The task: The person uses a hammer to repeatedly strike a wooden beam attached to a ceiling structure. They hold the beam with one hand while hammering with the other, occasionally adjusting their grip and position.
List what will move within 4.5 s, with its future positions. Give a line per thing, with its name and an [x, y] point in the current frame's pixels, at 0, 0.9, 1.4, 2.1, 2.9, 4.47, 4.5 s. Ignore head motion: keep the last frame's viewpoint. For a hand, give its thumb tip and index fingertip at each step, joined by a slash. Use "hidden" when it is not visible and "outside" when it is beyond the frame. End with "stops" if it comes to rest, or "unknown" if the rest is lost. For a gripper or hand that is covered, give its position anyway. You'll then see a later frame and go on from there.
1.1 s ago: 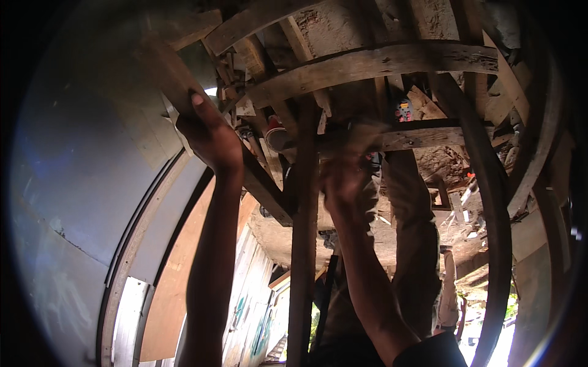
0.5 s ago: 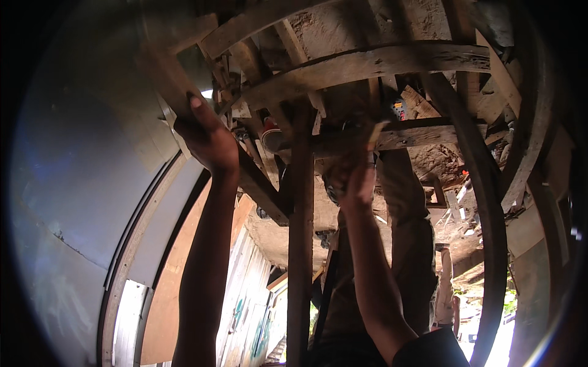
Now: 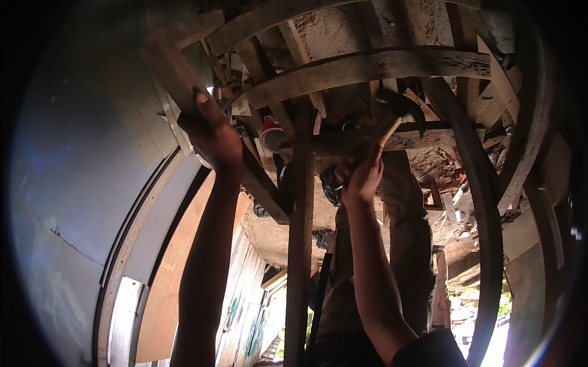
claw hammer with wooden handle: [390, 128] [385, 137] [408, 150] [407, 132] [389, 134] [351, 144] [356, 137]
right hand: [377, 141]/[354, 152] [374, 146]/[353, 154] [395, 152]/[377, 154] [406, 144]/[386, 153] [393, 138]/[380, 151] [363, 149]/[352, 161] [374, 143]/[364, 156]

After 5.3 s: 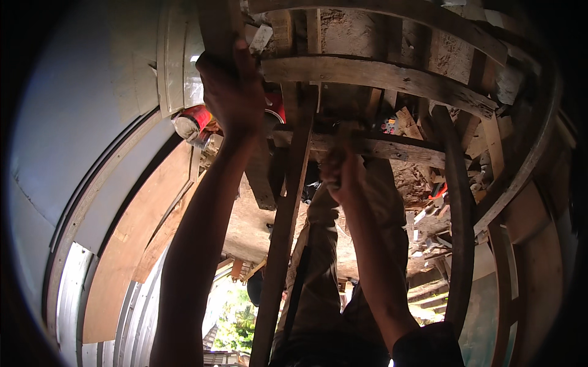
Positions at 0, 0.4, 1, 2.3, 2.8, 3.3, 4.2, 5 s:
claw hammer with wooden handle: [344, 137] [336, 131] [366, 129] [328, 121] [361, 143] [338, 132] [404, 185] [397, 278]
left hand: [247, 42]/[220, 58] [252, 43]/[222, 58] [250, 43]/[219, 57] [260, 42]/[228, 55] [256, 38]/[226, 51] [249, 38]/[222, 56] [283, 86]/[215, 62] [363, 345]/[378, 327]
right hand: [355, 140]/[341, 152] [375, 134]/[359, 144] [367, 135]/[355, 147] [309, 152]/[324, 151] [365, 137]/[354, 150] [338, 141]/[330, 159] [402, 202]/[398, 216] [389, 280]/[379, 285]

